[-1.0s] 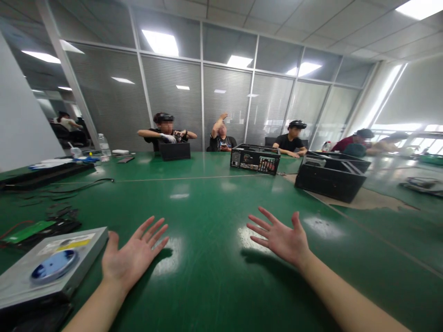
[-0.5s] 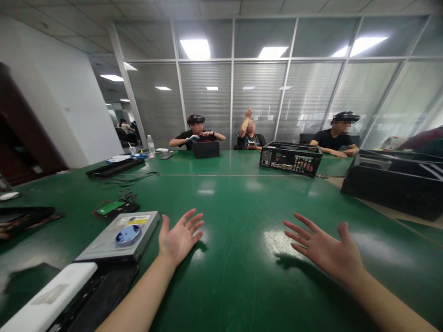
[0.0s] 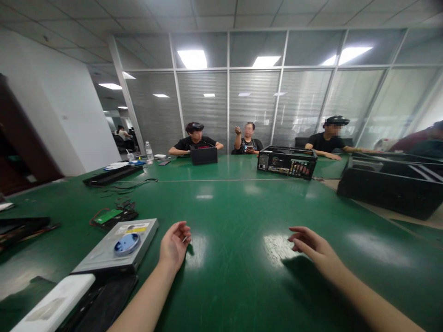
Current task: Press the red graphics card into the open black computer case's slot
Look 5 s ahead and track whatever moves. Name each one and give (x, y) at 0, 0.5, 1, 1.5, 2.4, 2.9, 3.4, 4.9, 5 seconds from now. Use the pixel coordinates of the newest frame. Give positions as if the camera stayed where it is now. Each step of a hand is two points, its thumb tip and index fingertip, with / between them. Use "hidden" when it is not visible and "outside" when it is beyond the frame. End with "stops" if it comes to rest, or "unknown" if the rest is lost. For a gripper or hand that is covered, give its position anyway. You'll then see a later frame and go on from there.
open black computer case with red graphics card: (204, 155) (204, 155) (201, 180) (204, 181) (246, 242) (295, 316) (295, 316) hidden (245, 254)
left hand: (180, 224)/(184, 223) (180, 223)/(169, 216) (195, 234)/(192, 223) (199, 235)/(197, 224) (169, 222)/(168, 220) (179, 221)/(177, 218) (190, 221)/(188, 220) (182, 221)/(181, 220) (180, 221)/(179, 221)
right hand: (297, 240)/(291, 231) (295, 243)/(292, 232) (211, 186)/(216, 174) (214, 184)/(218, 172) (295, 264)/(289, 242) (284, 255)/(281, 235) (259, 214)/(253, 208) unknown

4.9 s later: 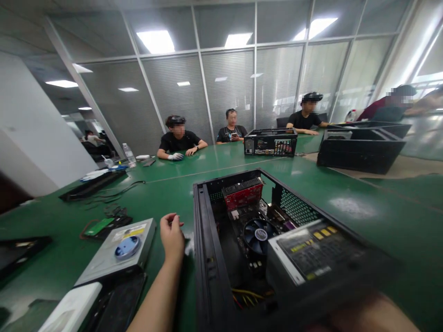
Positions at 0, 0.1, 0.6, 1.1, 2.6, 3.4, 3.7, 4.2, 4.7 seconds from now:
open black computer case with red graphics card: hidden (240, 223) (195, 149) stops
left hand: (179, 216)/(177, 216) (177, 217)/(176, 217) (178, 218)/(175, 217) (189, 218)/(187, 216) (194, 221)/(192, 218) (193, 222)/(190, 218) (193, 222)/(190, 218) (191, 221)/(188, 217) (175, 219)/(171, 217)

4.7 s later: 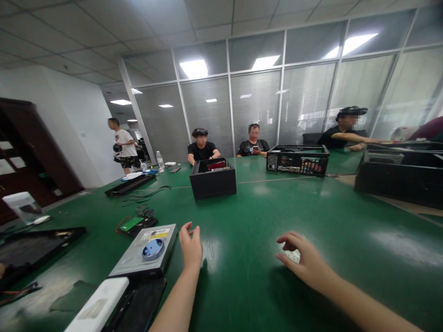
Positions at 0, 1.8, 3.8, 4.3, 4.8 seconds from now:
open black computer case with red graphics card: (213, 180) (213, 180) hidden (234, 183) (228, 168)
left hand: (197, 226)/(194, 224) (199, 224)/(195, 221) (205, 225)/(200, 223) (200, 227)/(196, 224) (206, 229)/(203, 225)
right hand: (277, 252)/(277, 245) (337, 254)/(316, 231) unknown

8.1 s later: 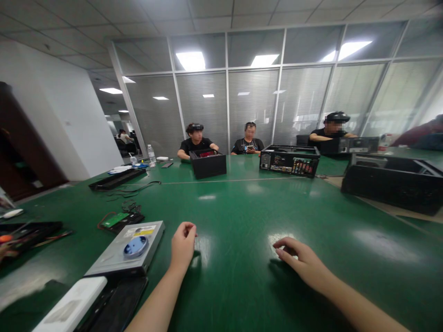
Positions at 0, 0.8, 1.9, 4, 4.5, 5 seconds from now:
open black computer case with red graphics card: (208, 164) (210, 187) (290, 292) (293, 299) (219, 177) (212, 159)
left hand: (195, 226)/(194, 227) (192, 226)/(188, 221) (185, 222)/(183, 220) (190, 222)/(189, 221) (182, 224)/(180, 222) (186, 225)/(185, 224)
right hand: (278, 250)/(274, 249) (221, 188)/(225, 176) (359, 286)/(329, 262) (325, 318)/(310, 287) (213, 208)/(220, 195) (205, 220)/(209, 217)

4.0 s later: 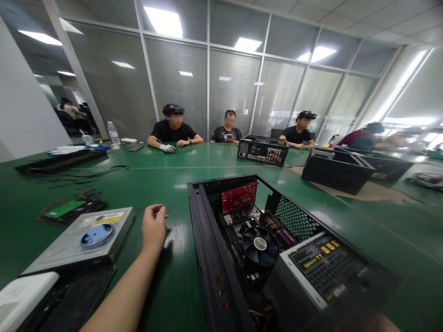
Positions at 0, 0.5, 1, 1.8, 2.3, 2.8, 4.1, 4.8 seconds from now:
open black computer case with red graphics card: (263, 256) (197, 160) (191, 141) stops
left hand: (165, 208)/(163, 206) (155, 209)/(153, 208) (160, 210)/(159, 209) (179, 215)/(176, 213) (188, 224)/(185, 209) (188, 223)/(188, 209) (184, 218)/(181, 221) (161, 207)/(154, 201)
right hand: (283, 271)/(274, 250) (190, 193)/(197, 181) (181, 204)/(186, 202) (279, 212)/(272, 212) unknown

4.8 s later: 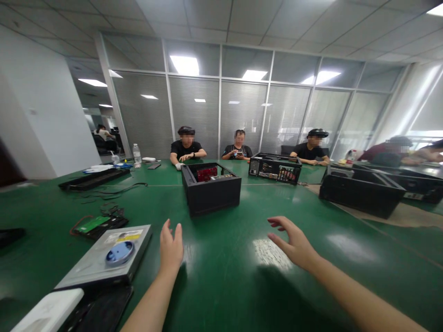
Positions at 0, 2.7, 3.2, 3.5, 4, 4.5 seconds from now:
open black computer case with red graphics card: (211, 189) hidden hidden hidden (216, 188) (207, 172)
right hand: (269, 232)/(267, 220) (267, 221)/(258, 218) unknown

